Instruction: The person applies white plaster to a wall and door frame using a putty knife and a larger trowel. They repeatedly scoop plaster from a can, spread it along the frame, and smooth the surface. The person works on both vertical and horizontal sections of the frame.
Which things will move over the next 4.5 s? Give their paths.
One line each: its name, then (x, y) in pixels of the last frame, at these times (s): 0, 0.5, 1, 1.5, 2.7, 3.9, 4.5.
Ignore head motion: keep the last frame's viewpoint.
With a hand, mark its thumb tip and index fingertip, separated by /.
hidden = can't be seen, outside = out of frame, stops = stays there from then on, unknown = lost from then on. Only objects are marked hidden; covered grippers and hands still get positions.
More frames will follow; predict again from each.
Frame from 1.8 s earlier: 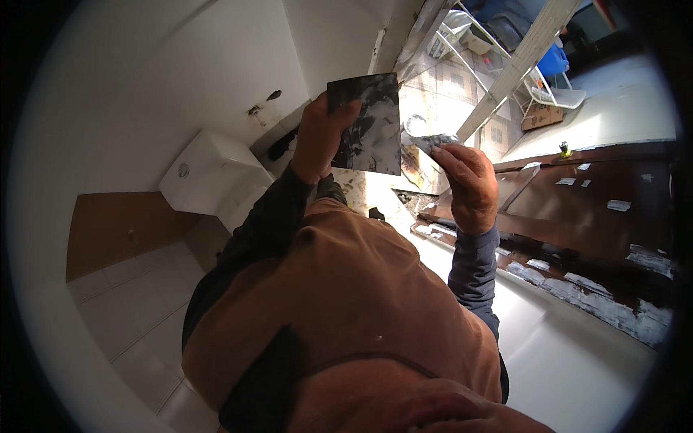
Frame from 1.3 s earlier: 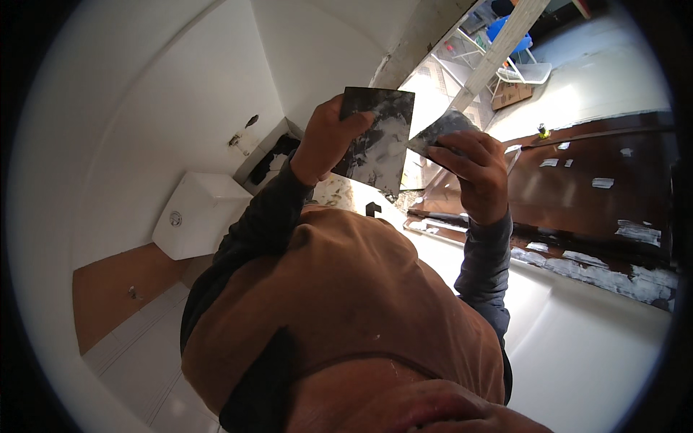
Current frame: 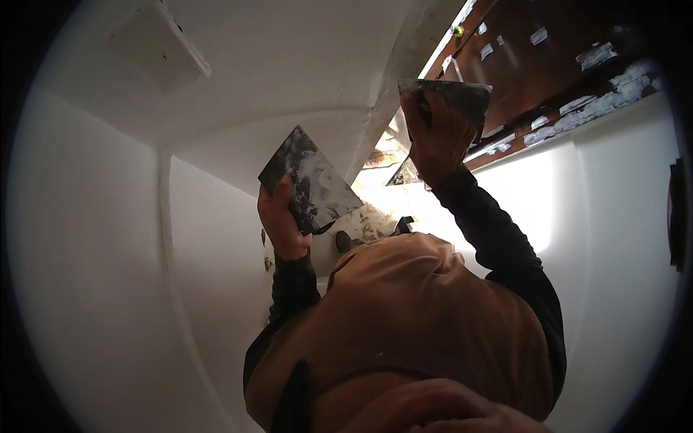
wide rectangular metal plaster scraper: (307, 182) (304, 185) (305, 187) (293, 179) (302, 182) stops
smaller metal putty knife: (449, 106) (454, 114) (450, 116) (401, 159) (418, 109) (404, 126) (422, 117)
left hand: (286, 176)/(284, 166) (284, 187)/(288, 172) (285, 183)/(291, 165) (268, 173)/(282, 156) (277, 174)/(284, 158) (279, 174)/(287, 158) (280, 171)/(294, 155)
right hand: (421, 122)/(405, 97) (428, 127)/(414, 103) (436, 139)/(421, 121) (405, 156)/(401, 132) (379, 117)/(369, 90) (413, 118)/(396, 87) (434, 126)/(427, 83)

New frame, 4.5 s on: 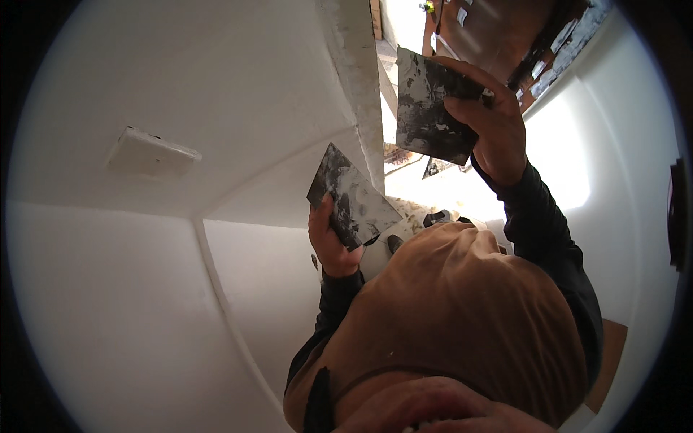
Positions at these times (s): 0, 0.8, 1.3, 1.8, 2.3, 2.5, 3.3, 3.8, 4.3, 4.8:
wide rectangular metal plaster scraper: (350, 199) (342, 199) (341, 197) (336, 192) (344, 187) (339, 170) (281, 177) (284, 171) (286, 169) (287, 175)
smaller metal putty knife: (439, 108) (423, 114) (399, 109) (407, 104) (420, 96) (426, 92) (434, 17) (427, 11) (433, 35) (423, 9)
left hand: (326, 197)/(333, 178) (319, 199)/(325, 184) (314, 199)/(317, 179) (354, 221)/(313, 191) (342, 214)/(312, 175) (324, 184)/(303, 166) (257, 195)/(250, 179) (259, 190)/(249, 169) (253, 190)/(258, 166) (258, 192)/(252, 174)
right hand: (451, 112)/(431, 77) (403, 147)/(381, 128) (411, 132)/(398, 114) (418, 91)/(360, 45) (417, 92)/(374, 67) (454, 127)/(422, 131) (421, 68)/(393, 57) (421, 70)/(392, 58) (414, 88)/(389, 76) (424, 73)/(393, 57)

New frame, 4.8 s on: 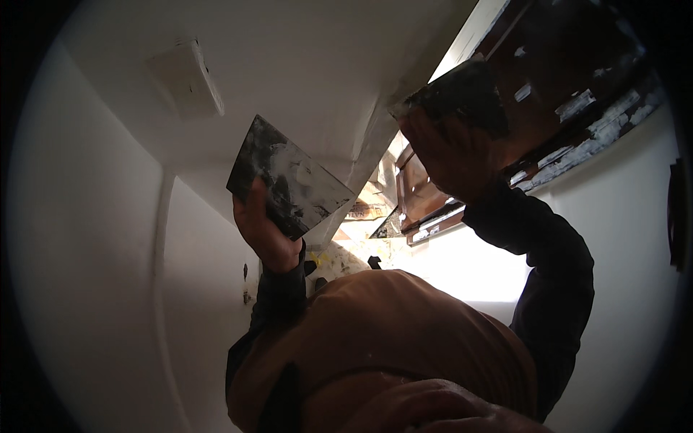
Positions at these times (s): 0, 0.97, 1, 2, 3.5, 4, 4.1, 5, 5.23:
wide rectangular metal plaster scraper: (287, 181) (279, 190) (279, 189) (275, 187) (275, 183) (284, 182) (291, 179) (389, 191) (398, 182)
smaller metal putty knife: (455, 102) (535, 1) outside hidden hidden hidden hidden (455, 177) (459, 184)
left hand: (258, 183)/(256, 165) (251, 193)/(250, 170) (251, 192)/(250, 169) (260, 197)/(240, 174) (246, 189)/(243, 167) (265, 187)/(253, 165) (268, 180)/(263, 157) (375, 177)/(369, 162) (391, 169)/(385, 156)

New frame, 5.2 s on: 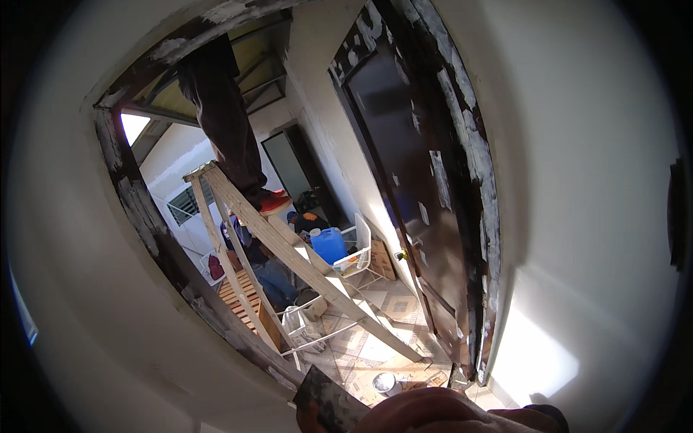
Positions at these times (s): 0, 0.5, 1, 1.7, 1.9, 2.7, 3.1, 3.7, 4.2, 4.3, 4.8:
wide rectangular metal plaster scraper: (329, 402) (368, 345) (415, 343) (368, 360) (354, 371) hidden hidden hidden (358, 382) stops
smaller metal putty knife: (422, 350) (445, 350) (465, 349) (389, 146) (315, 12) (259, 2) outside outside outside outside (247, 36)
left hand: (312, 398)/(311, 388) (354, 348)/(352, 341) (402, 350)/(403, 342) (352, 362)/(349, 354) (335, 371)/(333, 357) unknown
right hand: (447, 388)/(442, 377) (468, 375)/(462, 366) (479, 352)/(472, 348) (401, 164)/(390, 141) (300, 44)/(278, 13) (265, 2)/outside outside outside outside outside (244, 10)/outside

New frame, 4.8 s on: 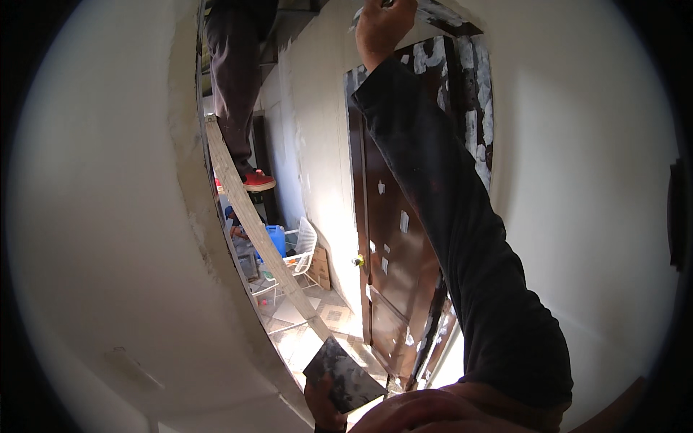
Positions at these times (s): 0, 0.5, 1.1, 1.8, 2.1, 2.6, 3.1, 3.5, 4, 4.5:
wide rectangular metal plaster scraper: (343, 377) (339, 375) (348, 349) (306, 372) (361, 360) (414, 340) (427, 336) (414, 339) (405, 348) (391, 363)
smaller metal putty knife: (366, 13) (377, 182) (404, 322) (412, 391) (439, 398) (429, 398) (438, 392) (433, 391) (427, 399) (431, 399)
left hand: (323, 375)/(318, 364) (321, 376)/(323, 361) (336, 354)/(339, 347) (296, 367)/(308, 353) (350, 359)/(361, 347) (401, 331)/(412, 324) (415, 323)/(426, 316) (401, 331)/(414, 325) (392, 342)/(403, 339) (373, 355)/(384, 352)
right hand: outside (385, 182)/(375, 165) (410, 340)/(393, 337) (415, 380)/(413, 381) (444, 402)/(441, 394) (434, 397)/(433, 393) (442, 388)/(441, 388) (438, 385)/(437, 386) (433, 405)/(431, 395) (438, 404)/(435, 396)

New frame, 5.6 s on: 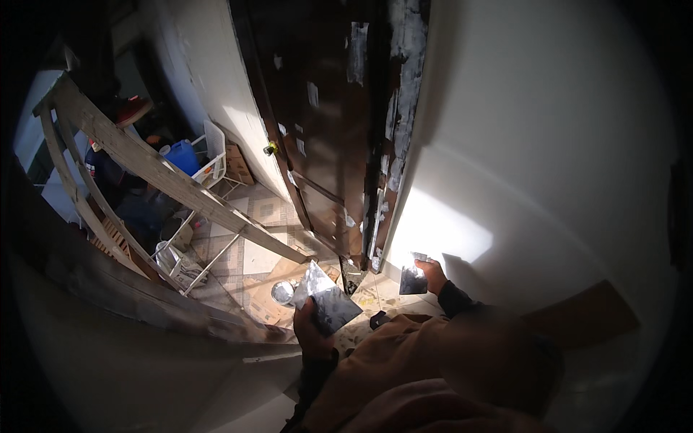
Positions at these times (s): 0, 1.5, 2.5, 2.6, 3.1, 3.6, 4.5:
wide rectangular metal plaster scraper: (326, 299) (281, 259) (270, 263) (273, 266) (286, 283) (304, 278) (308, 305)
smaller metal putty knife: (414, 274) (298, 242) (277, 240) (279, 240) (304, 258) (329, 248) (334, 273)
left hand: (307, 305)/(314, 295) (265, 257)/(265, 257) (261, 268)/(260, 263) (263, 271)/(262, 267) (276, 292)/(274, 287) (295, 284)/(293, 285) (302, 312)/(302, 310)
right hand: (414, 271)/(412, 265) (307, 232)/(295, 238) (286, 243)/(272, 243) (289, 244)/(276, 246) (312, 252)/(300, 258) (322, 241)/(323, 244) (317, 269)/(319, 273)

